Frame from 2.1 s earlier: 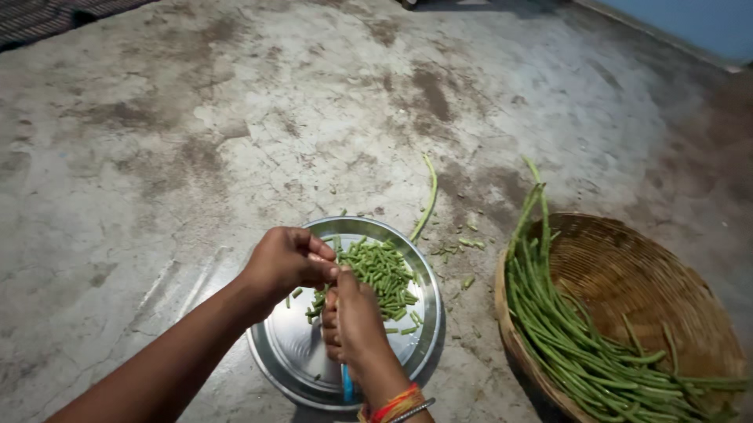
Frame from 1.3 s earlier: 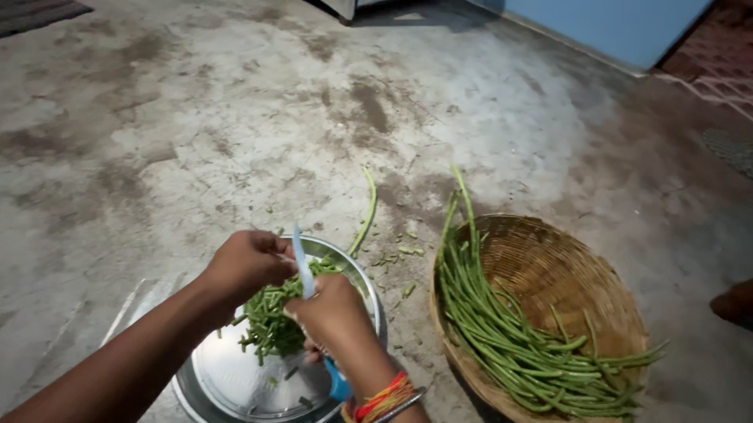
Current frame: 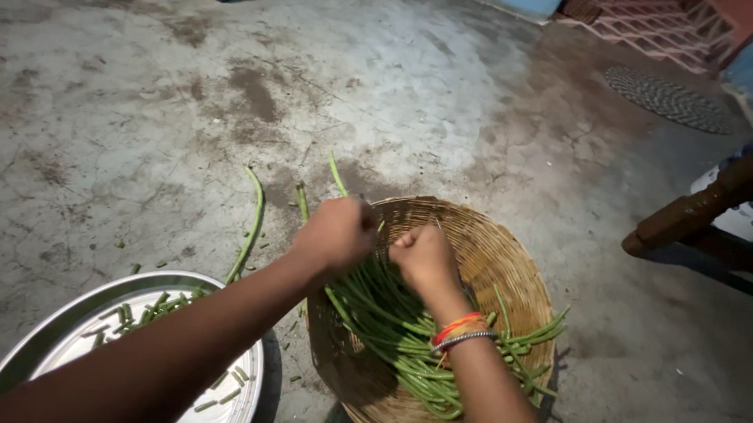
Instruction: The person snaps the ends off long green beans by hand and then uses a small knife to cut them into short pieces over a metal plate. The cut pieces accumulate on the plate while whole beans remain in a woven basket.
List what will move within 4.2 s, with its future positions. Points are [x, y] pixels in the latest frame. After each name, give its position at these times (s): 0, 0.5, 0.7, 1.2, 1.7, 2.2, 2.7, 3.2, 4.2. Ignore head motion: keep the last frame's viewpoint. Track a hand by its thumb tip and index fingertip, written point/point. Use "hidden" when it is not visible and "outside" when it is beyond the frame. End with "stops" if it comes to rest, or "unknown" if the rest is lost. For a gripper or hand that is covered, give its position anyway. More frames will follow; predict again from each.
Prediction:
bunch of long green beans: [366, 253] [368, 229] [356, 235] [368, 232] [376, 224] [276, 275] [318, 263] [337, 220] [277, 254]
left hand: [366, 235]/[370, 234] [378, 192]/[379, 207] [356, 182]/[365, 198] [362, 207]/[365, 218] [372, 168]/[385, 182] [278, 212]/[272, 219] [322, 206]/[313, 214] [343, 147]/[346, 156] [262, 133]/[298, 153]
right hand: [398, 257]/[401, 261] [388, 226]/[390, 226] [393, 204]/[388, 217] [384, 210]/[397, 215] [374, 195]/[391, 201] [366, 243]/[374, 247] [378, 244]/[388, 243] [371, 192]/[369, 195] [283, 173]/[294, 183]

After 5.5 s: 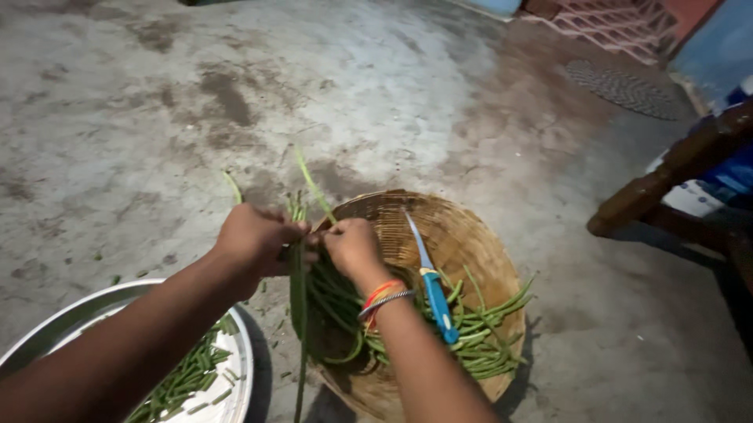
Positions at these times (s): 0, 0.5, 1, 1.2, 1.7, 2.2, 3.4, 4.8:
bunch of long green beans: [299, 276] [346, 259] [341, 238] [316, 223] [267, 161] [227, 88] [200, 242] [407, 268]
left hand: [303, 226]/[305, 232] [362, 188]/[370, 195] [372, 143]/[390, 164] [364, 85]/[392, 111] outside outside [257, 69]/[284, 100] [415, 160]/[443, 171]
right hand: [324, 237]/[330, 243] [414, 158]/[411, 166] [482, 36]/[461, 61] [458, 10]/[451, 3] outside [385, 46]/[406, 42] outside [429, 168]/[466, 140]

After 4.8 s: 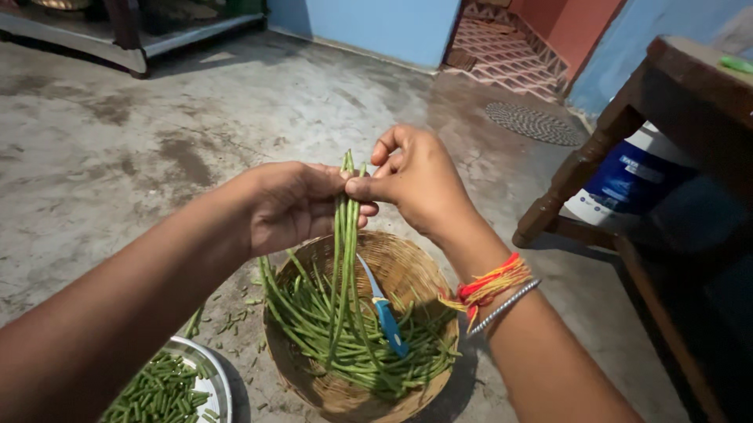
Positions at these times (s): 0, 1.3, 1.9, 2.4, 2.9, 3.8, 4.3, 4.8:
bunch of long green beans: [346, 253] [245, 305] [246, 293] [243, 254] [213, 244] [200, 249] [203, 246] [195, 253]
left hand: [343, 178]/[363, 184] [249, 246]/[259, 251] [247, 233]/[252, 235] [238, 187]/[255, 193] [212, 168]/[228, 175] [166, 159]/[189, 156] [173, 161]/[191, 160] [193, 167]/[200, 176]
right hand: [351, 181]/[373, 161] [316, 277]/[315, 284] [326, 264]/[332, 268] [287, 213]/[288, 202] [221, 181]/[231, 182] [190, 168]/[193, 180] [195, 162]/[202, 179] [200, 165]/[205, 178]

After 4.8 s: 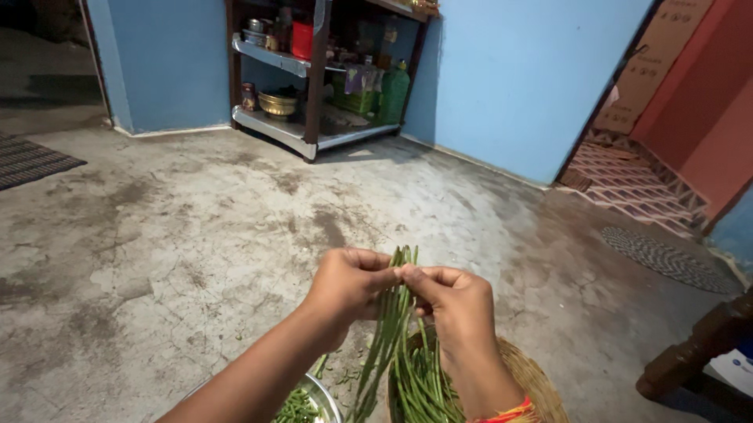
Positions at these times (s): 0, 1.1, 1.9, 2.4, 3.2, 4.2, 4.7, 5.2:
bunch of long green beans: [389, 325] [393, 334] [372, 336] [404, 335] [423, 336] [422, 332] [419, 334] [410, 333]
left hand: [402, 268]/[401, 273] [401, 276]/[415, 281] [417, 298]/[422, 303] [430, 281]/[448, 307] [449, 285]/[456, 296] [441, 275]/[440, 281] [443, 274]/[445, 279] [434, 280]/[438, 282]
right hand: [407, 268]/[404, 275] [410, 276]/[422, 302] [433, 288]/[429, 277] [456, 288]/[449, 284] [469, 289]/[466, 277] [458, 280]/[455, 268] [456, 277]/[461, 258] [448, 281]/[441, 261]

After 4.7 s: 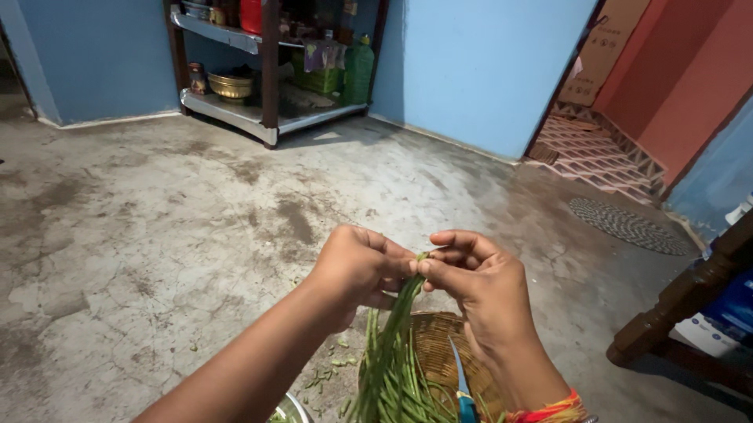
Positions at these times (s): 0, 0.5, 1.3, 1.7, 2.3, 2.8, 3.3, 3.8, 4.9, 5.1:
small blue-handled knife: [464, 391] [464, 391] [464, 391] [463, 380] [299, 414] outside [262, 398] [279, 418] [291, 422] outside
bunch of long green beans: [391, 329] [380, 329] [326, 372] [283, 370] outside outside outside outside outside outside
left hand: [415, 260]/[416, 265] [405, 266]/[409, 268] [387, 317]/[384, 326] [358, 334]/[343, 331] [242, 396]/[236, 415] [224, 413]/outside [254, 383]/[241, 402] [266, 408]/outside [285, 396]/[267, 403] [282, 396]/[267, 407]
right hand: [429, 262]/[434, 241] [420, 267]/[412, 245] [425, 295]/[425, 301] [465, 396]/[464, 395] [291, 417]/[320, 389] outside/[251, 417] [263, 381]/[251, 405] [280, 404]/outside [291, 389]/[272, 421] [295, 385]/[276, 420]

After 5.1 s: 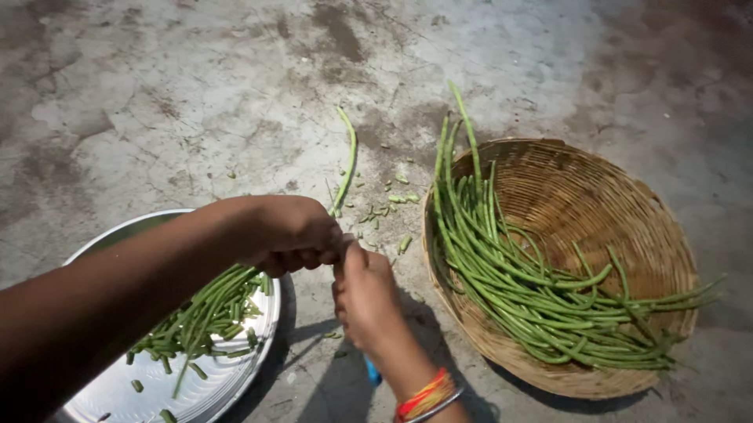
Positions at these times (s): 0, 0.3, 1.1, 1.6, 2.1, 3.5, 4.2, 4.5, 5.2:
small blue-handled knife: [351, 288] [370, 293] [300, 246] [352, 244] [347, 219] [403, 192] [385, 201] [380, 197] [377, 208]
bunch of long green beans: [237, 282] [226, 266] [240, 190] [286, 167] [231, 195] [262, 196] [299, 163] [302, 164] [298, 174]
left hand: [339, 245]/[322, 256] [336, 223]/[316, 228] [270, 74]/[260, 91] [219, 13]/[227, 40] [276, 85]/[231, 97] [276, 196]/[288, 205] [269, 178]/[282, 174] [264, 168]/[289, 169] [253, 172]/[273, 176]
right hand: [353, 234]/[334, 269] [377, 217]/[357, 272] [244, 246]/[256, 216] [295, 206]/[313, 182] [312, 234]/[319, 200] [400, 162]/[396, 174] [367, 157]/[377, 180] [368, 162]/[374, 194] [369, 159]/[374, 201]

